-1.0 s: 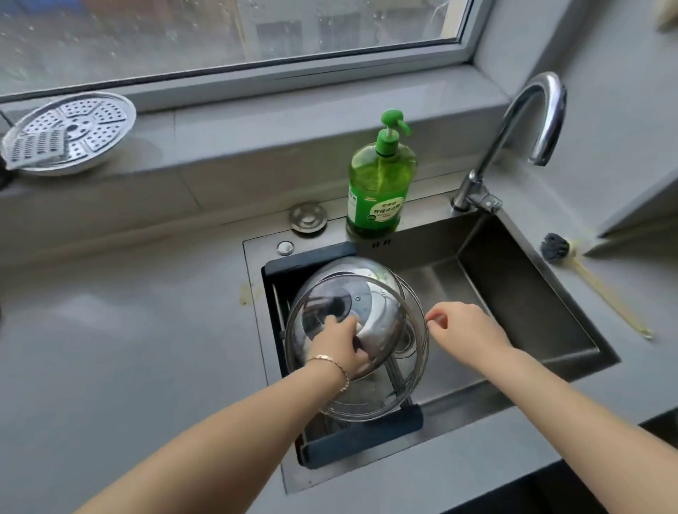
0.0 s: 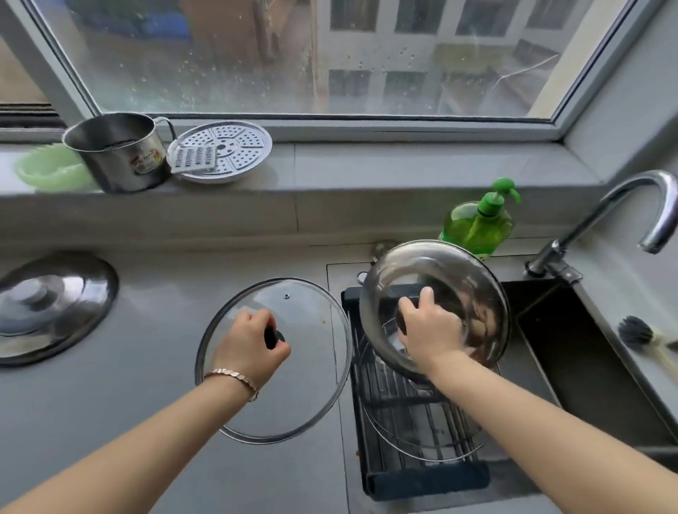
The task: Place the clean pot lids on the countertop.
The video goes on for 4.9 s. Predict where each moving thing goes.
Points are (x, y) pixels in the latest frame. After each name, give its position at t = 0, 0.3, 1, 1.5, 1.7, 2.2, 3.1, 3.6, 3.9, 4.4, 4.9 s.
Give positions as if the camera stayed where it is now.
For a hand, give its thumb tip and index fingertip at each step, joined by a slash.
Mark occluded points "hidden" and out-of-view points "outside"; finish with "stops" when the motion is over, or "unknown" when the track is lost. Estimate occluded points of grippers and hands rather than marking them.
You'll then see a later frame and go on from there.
glass lid with black knob: (274, 358) (211, 377) outside outside outside outside outside stops
wide steel-rimmed lid with dark knob: (434, 312) (444, 310) (137, 454) outside outside outside outside stops
glass lid with silver knob: (426, 394) (426, 394) (426, 394) (426, 394) (426, 394) (426, 394) (426, 394) (426, 394) (423, 376) (427, 359) (366, 320)
glass lid with silver knob: hidden hidden hidden hidden hidden hidden hidden (432, 384) (432, 384) (432, 384) (427, 371)
left hand: (282, 336)/(272, 329) (239, 342)/(229, 335) outside outside outside outside outside (324, 379)/(328, 377) (431, 379)/(432, 362) (422, 344)/(421, 338) (348, 309)/(354, 303)
right hand: (408, 357)/(411, 327) (431, 400)/(406, 358) (93, 451)/(111, 427) outside outside outside (6, 444)/(23, 448) (388, 404)/(385, 407) (492, 399)/(484, 403) (529, 396)/(519, 402) (409, 364)/(409, 349)

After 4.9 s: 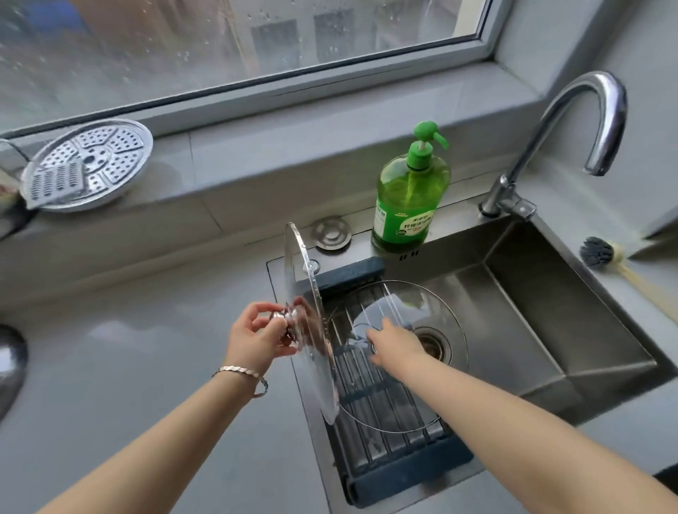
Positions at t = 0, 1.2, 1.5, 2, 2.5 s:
glass lid with silver knob: (310, 323) (22, 452) outside outside outside
glass lid with silver knob: (393, 355) (191, 444) outside outside outside
left hand: (282, 321)/(285, 314) outside outside outside outside
right hand: (373, 353)/(371, 335) (181, 408)/(195, 406) outside outside outside

